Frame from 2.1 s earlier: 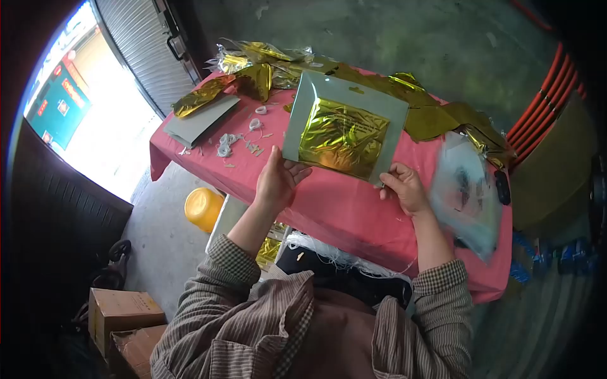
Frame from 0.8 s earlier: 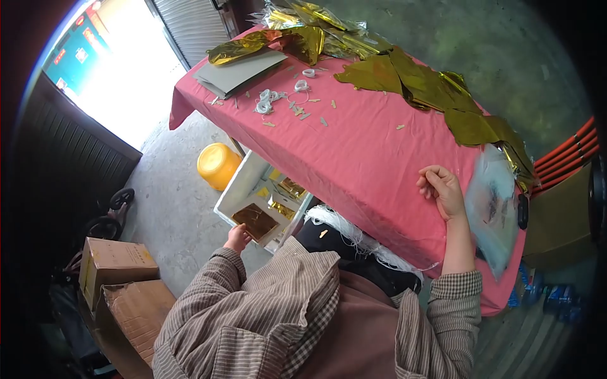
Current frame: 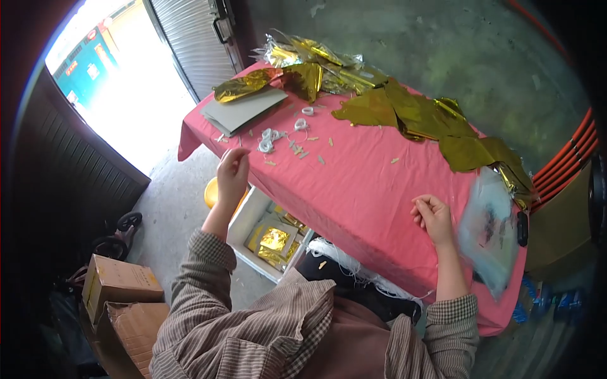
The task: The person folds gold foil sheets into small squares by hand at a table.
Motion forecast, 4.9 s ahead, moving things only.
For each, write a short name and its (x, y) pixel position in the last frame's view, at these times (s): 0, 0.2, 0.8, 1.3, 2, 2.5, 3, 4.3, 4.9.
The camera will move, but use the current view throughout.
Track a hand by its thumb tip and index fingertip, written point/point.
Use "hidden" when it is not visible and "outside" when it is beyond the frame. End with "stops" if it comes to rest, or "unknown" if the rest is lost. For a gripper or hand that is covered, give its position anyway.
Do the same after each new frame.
gold foil letter A balloon: (272, 80) (272, 80) (276, 81) (324, 64) (393, 180) (394, 184) (388, 193) (375, 169) (401, 177)
gold foil letter A balloon: (267, 81) (267, 81) (274, 82) (325, 62) (392, 183) (393, 186) (387, 194) (374, 172) (401, 179)
left hand: (244, 155)/(245, 151) (279, 121)/(281, 113) (279, 81)/(275, 77) (303, 43)/(299, 41) (377, 214)/(380, 208) (373, 213)/(376, 209) (354, 207)/(353, 200) (338, 159)/(337, 161) (371, 188)/(374, 184)
right hand: (418, 201)/(413, 202) (417, 201)/(413, 203) (416, 202)/(411, 204) (414, 200)/(409, 201) (434, 195)/(423, 195) (438, 192)/(431, 195) (458, 190)/(447, 195) (401, 220)/(411, 204) (427, 208)/(424, 207)

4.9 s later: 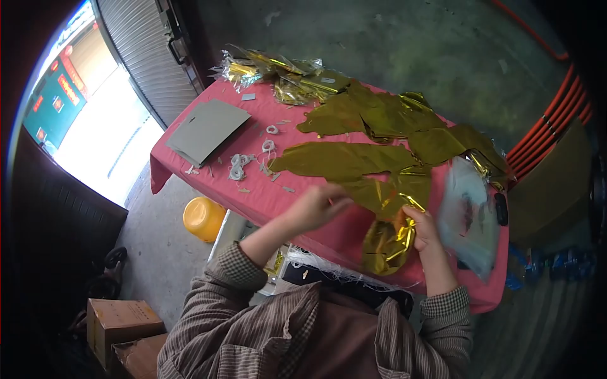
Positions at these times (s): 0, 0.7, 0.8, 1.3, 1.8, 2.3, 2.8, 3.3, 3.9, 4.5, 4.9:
gold foil letter A balloon: (375, 185) (370, 185) (372, 184) (373, 184) (373, 185) (372, 185) (372, 183) (378, 169) stops
small coil of white string: (268, 146) (268, 146) (268, 146) (266, 150) (262, 115) (285, 172) (282, 163) (355, 193) (360, 221) (339, 208) (343, 211)
left hand: (346, 203)/(349, 198) (267, 135)/(266, 132) (261, 131)/(258, 126) (271, 151)/(265, 150) (260, 113)/(259, 117) (281, 174)/(278, 169) (278, 166)/(275, 163) (347, 194)/(348, 191) (339, 185)/(359, 184) (340, 196)/(349, 180) (336, 191)/(351, 177)
right hand: (404, 210)/(401, 209) (411, 204)/(409, 196) (413, 205)/(412, 198) (414, 204)/(412, 200) (415, 205)/(412, 198) (414, 204)/(413, 202) (421, 203)/(427, 188) (369, 218)/(368, 198) (365, 208)/(359, 208) (351, 215)/(354, 194) (343, 216)/(346, 204)

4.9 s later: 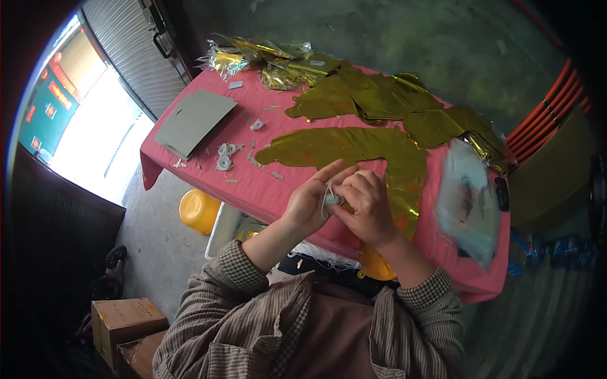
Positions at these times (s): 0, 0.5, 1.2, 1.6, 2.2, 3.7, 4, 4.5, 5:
gold foil letter A balloon: (374, 153) (374, 153) (374, 153) (374, 153) (374, 153) (358, 175) (359, 178) (357, 181) (355, 181)
small coil of white string: (332, 199) (340, 185) (338, 194) (292, 163) (243, 131) stops
left hand: (325, 178)/(342, 162) (329, 176)/(351, 173) (330, 180)/(354, 176) (308, 164)/(315, 163) (239, 125)/(244, 115) (300, 190)/(307, 183) (300, 186)/(307, 178) (300, 186)/(301, 182) (290, 171)/(286, 169)
right hand: (334, 204)/(336, 191) (342, 195)/(345, 185) (348, 193)/(347, 187) (337, 215)/(328, 202) (351, 212)/(355, 183) (362, 228)/(361, 200) (369, 217)/(371, 197) (369, 218)/(368, 201) (369, 218)/(366, 197)

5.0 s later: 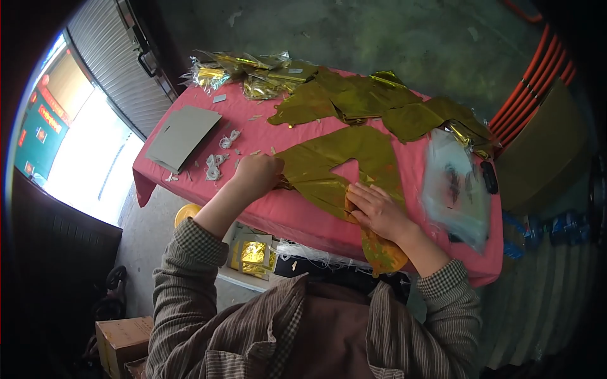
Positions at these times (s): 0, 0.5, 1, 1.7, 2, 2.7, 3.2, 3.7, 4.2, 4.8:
gold foil letter A balloon: (337, 178) (337, 174) (344, 165) (348, 164) (349, 163) (372, 121) (422, 108) (429, 96) (461, 163) (439, 169)
gold foil letter A balloon: hidden hidden hidden (290, 188) (289, 189) (324, 179) (318, 149) (281, 91) (257, 106) (194, 60)
left hand: (275, 175)/(271, 174) (259, 180)/(250, 179) (276, 190)/(271, 168) (279, 180)/(276, 147) (285, 179)/(283, 160) (268, 175)/(264, 167) (238, 160)/(243, 141) (212, 132)/(219, 116) (189, 91)/(199, 89) (155, 87)/(157, 83)
right hand: (355, 213)/(350, 193) (347, 213)/(342, 189) (300, 180)/(299, 176) (310, 177)/(312, 178) (314, 177)/(304, 173) (390, 115)/(388, 121) (484, 105)/(480, 105) (509, 133)/(502, 129) (512, 152)/(506, 142) (496, 127)/(493, 118)

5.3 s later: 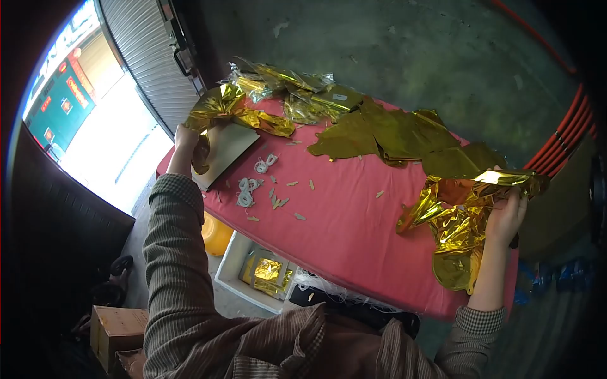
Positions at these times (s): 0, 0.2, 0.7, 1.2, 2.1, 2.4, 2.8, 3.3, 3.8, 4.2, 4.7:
gold foil letter A balloon: (463, 218) (461, 215) (479, 165) (396, 233) (367, 231) (363, 226) (377, 222) stops
gold foil letter A balloon: (226, 112) (224, 112) (213, 128) stops
gold foil figure-shaped balloon: (349, 135) (349, 135) (349, 135) (349, 135) (349, 135) (349, 135) (365, 134) (396, 137) (431, 192) (432, 116) (450, 219)
left hand: (195, 130)/(187, 128) (197, 136)/(186, 129) (250, 131)/(244, 118) (341, 235)/(346, 215) (334, 234)/(344, 215) (334, 229)/(345, 209) (363, 148)/(353, 154) (394, 114)/(390, 113) (432, 198)/(437, 193) (412, 97)/(409, 99) (427, 244)/(440, 245)
right hand: (515, 186)/(514, 172) (510, 183)/(508, 169) (552, 169)/(547, 156) (359, 295)/(344, 283) (389, 280)/(398, 254) (377, 253)/(382, 224) (375, 254)/(381, 228) (376, 254)/(382, 228) (377, 253)/(385, 228) (384, 247)/(389, 225) (462, 216)/(423, 207)

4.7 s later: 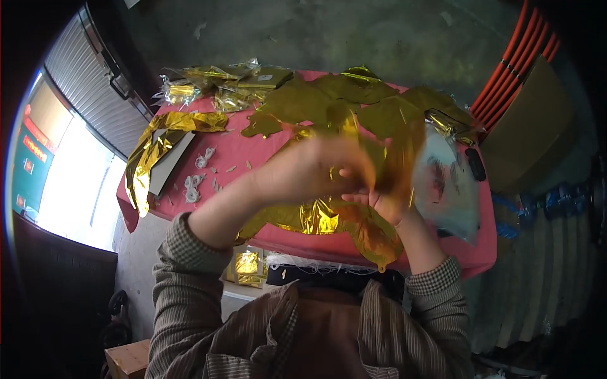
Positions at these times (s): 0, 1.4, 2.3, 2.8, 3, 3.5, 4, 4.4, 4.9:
gold foil letter A balloon: (318, 213) (318, 213) (318, 213) (318, 213) (318, 213) (318, 213) (286, 210) (310, 197) (337, 184)
gold foil figure-shaped balloon: (379, 156) (296, 195) (290, 194) (286, 195) (286, 195) (286, 195) (291, 194) (304, 190) (316, 183)
left hand: (352, 185)/(365, 182) (246, 211)/(256, 198) (249, 203)/(244, 194) (222, 209)/(220, 194) (227, 196)/(229, 185) (241, 219)/(246, 198) (288, 182)/(291, 173) (303, 162)/(306, 156) (302, 162)/(306, 155)
right hand: (398, 152)/(354, 154) (333, 191)/(336, 160) unknown

